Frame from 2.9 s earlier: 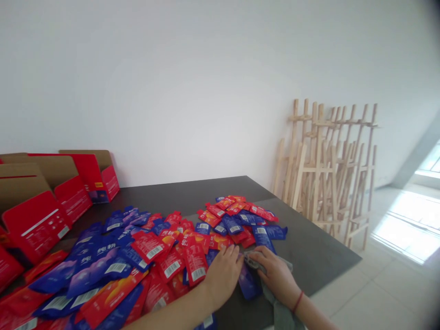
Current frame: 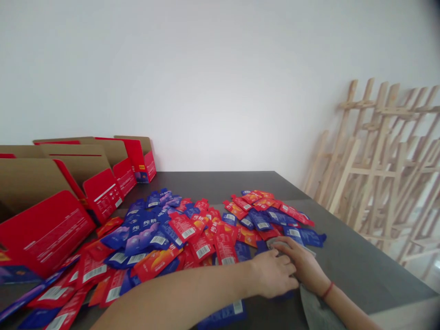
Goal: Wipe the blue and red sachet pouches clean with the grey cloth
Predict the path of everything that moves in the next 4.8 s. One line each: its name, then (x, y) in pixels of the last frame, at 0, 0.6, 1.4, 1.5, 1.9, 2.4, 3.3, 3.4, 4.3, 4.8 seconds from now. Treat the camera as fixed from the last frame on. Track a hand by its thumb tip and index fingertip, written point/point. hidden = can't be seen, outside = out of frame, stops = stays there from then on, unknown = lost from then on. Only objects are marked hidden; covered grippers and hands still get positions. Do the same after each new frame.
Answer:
grey cloth: (313, 303) (284, 281) (290, 288) (291, 289) (294, 289) (281, 266) (295, 286) (294, 284) (287, 280) (283, 277)
blue sachet pouch: (280, 291) (259, 269) (265, 273) (261, 270) (262, 267) (242, 221) (218, 224) stops
red sachet pouch: hidden hidden hidden hidden hidden hidden (264, 235) (265, 235) (263, 280) (260, 270)
left hand: (289, 285)/(287, 284) (279, 310)/(272, 310) (283, 322)/(281, 311) (282, 320)/(278, 312) (292, 308)/(288, 298) (257, 253)/(250, 258) (257, 242)/(258, 242) (258, 241)/(258, 242) (283, 324)/(278, 317) (285, 325)/(279, 318)
right hand: (285, 257)/(271, 250) (284, 285)/(265, 282) (288, 297)/(275, 299) (275, 292)/(266, 292) (274, 249)/(262, 241) (275, 251)/(263, 240) (278, 245)/(270, 237) (280, 244)/(273, 237) unknown

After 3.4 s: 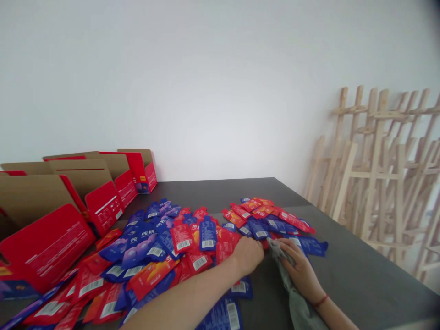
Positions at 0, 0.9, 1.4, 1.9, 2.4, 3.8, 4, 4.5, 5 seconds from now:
grey cloth: (296, 298) (288, 293) (284, 291) (304, 325) (294, 302) (318, 329) (320, 326) (309, 318) (310, 316)
red sachet pouch: (265, 245) (265, 293) (261, 283) (266, 294) (265, 287) (286, 296) (274, 285) (272, 285) (269, 278)
left hand: (257, 251)/(258, 252) outside outside outside outside (281, 288)/(277, 287) (284, 320)/(283, 312) outside/(285, 327) (294, 324)/(287, 317)

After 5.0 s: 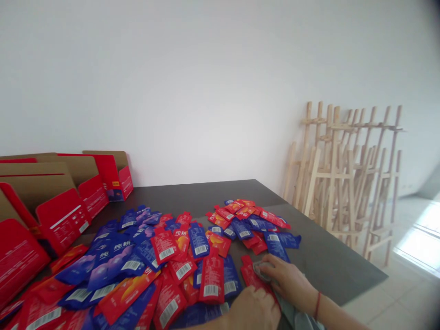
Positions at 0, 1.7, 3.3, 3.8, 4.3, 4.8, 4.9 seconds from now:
grey cloth: (289, 307) (272, 275) (286, 317) (284, 312) (272, 290) (280, 313) (282, 315)
red sachet pouch: (252, 277) (193, 244) stops
red sachet pouch: (219, 220) (226, 214) (254, 294) (251, 287) (248, 280) (250, 289) (248, 285)
left hand: (276, 317)/(270, 312) (224, 219)/(227, 219) (261, 323)/(259, 316) unknown
right hand: (276, 284)/(257, 275) (268, 265)/(253, 254) (250, 282)/(242, 283) (253, 274)/(245, 273) (267, 314)/(256, 313) (249, 274)/(241, 273) (255, 290)/(246, 289)

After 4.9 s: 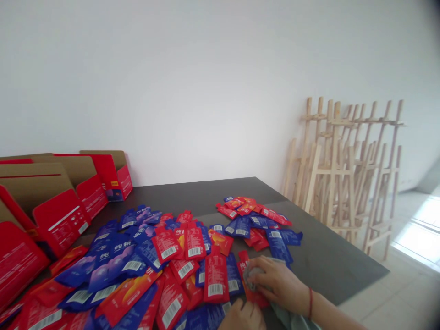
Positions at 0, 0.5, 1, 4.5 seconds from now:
grey cloth: (285, 312) (284, 297) (287, 298) (281, 292)
red sachet pouch: (250, 282) (250, 265) (264, 262) (256, 277)
left hand: (264, 316)/(256, 319) (263, 299)/(261, 299) (264, 276)/(265, 276) (270, 300)/(263, 299)
right hand: (258, 287)/(248, 287) (261, 252)/(256, 252) (266, 245)/(261, 249) (255, 257)/(248, 257)

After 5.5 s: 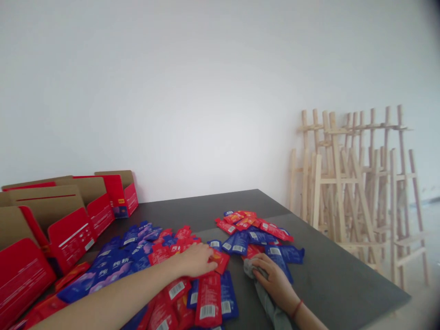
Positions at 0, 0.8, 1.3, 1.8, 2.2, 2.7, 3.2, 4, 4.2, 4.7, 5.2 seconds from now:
grey cloth: (269, 303) (267, 295) (275, 309) (276, 327) (277, 321) (279, 325) outside (281, 309) (278, 301) (278, 289) (272, 268)
blue sachet pouch: (230, 242) (240, 235) (243, 271) (246, 285) (248, 295) (249, 295) (247, 288) (238, 264) (251, 284) (257, 298) (263, 311)
left hand: (214, 266)/(214, 260) (239, 249)/(241, 245) (253, 313)/(248, 289) unknown
right hand: (253, 270)/(247, 270) (255, 266)/(251, 265) (257, 275)/(249, 272) (255, 309)/(245, 308) (245, 276)/(238, 269) (247, 285)/(240, 285) (260, 302)/(252, 303) (262, 267)/(258, 249) (265, 279)/(261, 255) (272, 246)/(268, 270) (270, 235)/(272, 239)

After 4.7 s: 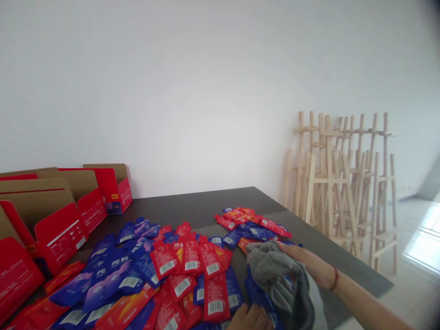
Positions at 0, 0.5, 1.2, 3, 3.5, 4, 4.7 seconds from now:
grey cloth: (283, 282) (275, 263) (297, 252) (271, 267) (282, 279) (279, 272) (291, 270)
blue sachet pouch: (260, 292) (265, 303) (263, 297) hidden hidden (250, 288) (219, 243)
right hand: (277, 241)/(271, 264) (273, 231)/(274, 235) (286, 236)/(287, 237) (255, 288)/(245, 285) (272, 309)/(257, 302) (270, 301)/(252, 296) (272, 281)/(261, 277)

